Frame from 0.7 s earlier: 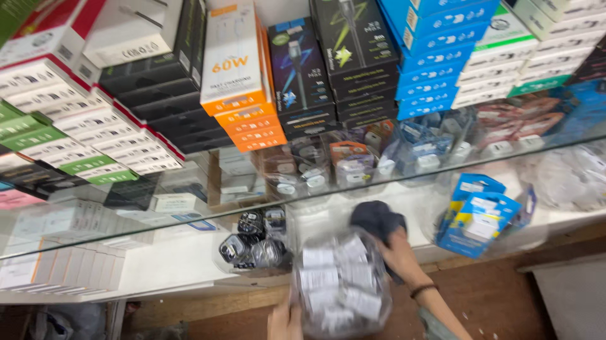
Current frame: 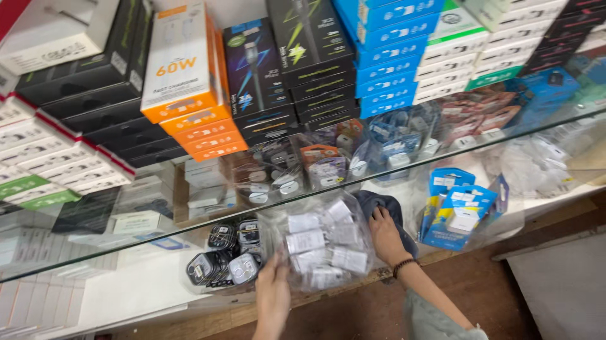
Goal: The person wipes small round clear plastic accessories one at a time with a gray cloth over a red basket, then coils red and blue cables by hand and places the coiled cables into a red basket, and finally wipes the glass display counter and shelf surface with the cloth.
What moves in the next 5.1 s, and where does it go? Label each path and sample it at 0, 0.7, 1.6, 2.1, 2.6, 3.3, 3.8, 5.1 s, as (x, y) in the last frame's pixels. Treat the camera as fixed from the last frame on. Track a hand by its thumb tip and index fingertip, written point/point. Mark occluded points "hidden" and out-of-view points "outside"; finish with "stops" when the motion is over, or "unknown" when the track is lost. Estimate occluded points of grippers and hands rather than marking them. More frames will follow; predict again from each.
gray cloth: (383, 215) (380, 236) (472, 218) (452, 205) (475, 231) (528, 202) (594, 247) (531, 204)
clear tub of white-labeled packets: (320, 241) (336, 229) stops
clear tub of blue and yellow packs: (461, 210) (461, 210) (433, 207) (397, 209) (420, 213) stops
clear tub of small white adapters: (532, 165) (532, 165) (532, 165) (532, 165) (532, 165) (520, 178) (493, 191) (464, 209)
left hand: (284, 264)/(284, 247) (354, 250)/(324, 218) (378, 211)/(372, 188) (357, 211)/(346, 194) (431, 224)/(415, 184) (464, 234)/(446, 184) (537, 211)/(525, 166) (494, 239)/(488, 239)
right hand: (369, 222)/(372, 209) (367, 246)/(379, 231) (450, 237)/(466, 226) (425, 215)/(438, 204) (464, 241)/(475, 227) (511, 220)/(532, 208) (568, 239)/(573, 227) (516, 219)/(532, 213)

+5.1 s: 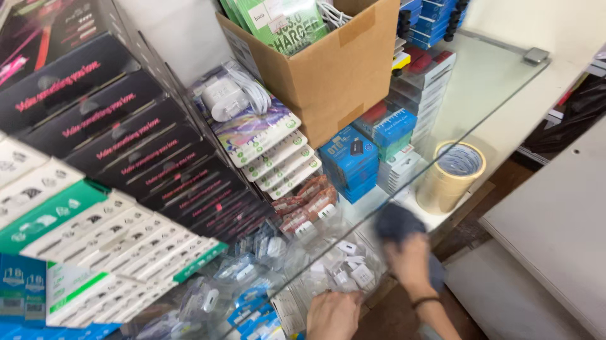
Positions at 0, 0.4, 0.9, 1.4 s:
gray cloth: (402, 231) (384, 240) (390, 287) outside
clear tub of small white adapters: (336, 272) (330, 271) (342, 257) (342, 257)
left hand: (359, 303)/(358, 302) (367, 295)/(365, 289) (364, 288)/(366, 287) outside
right hand: (396, 251)/(407, 239) (378, 245)/(384, 238) (391, 277)/(397, 262) outside

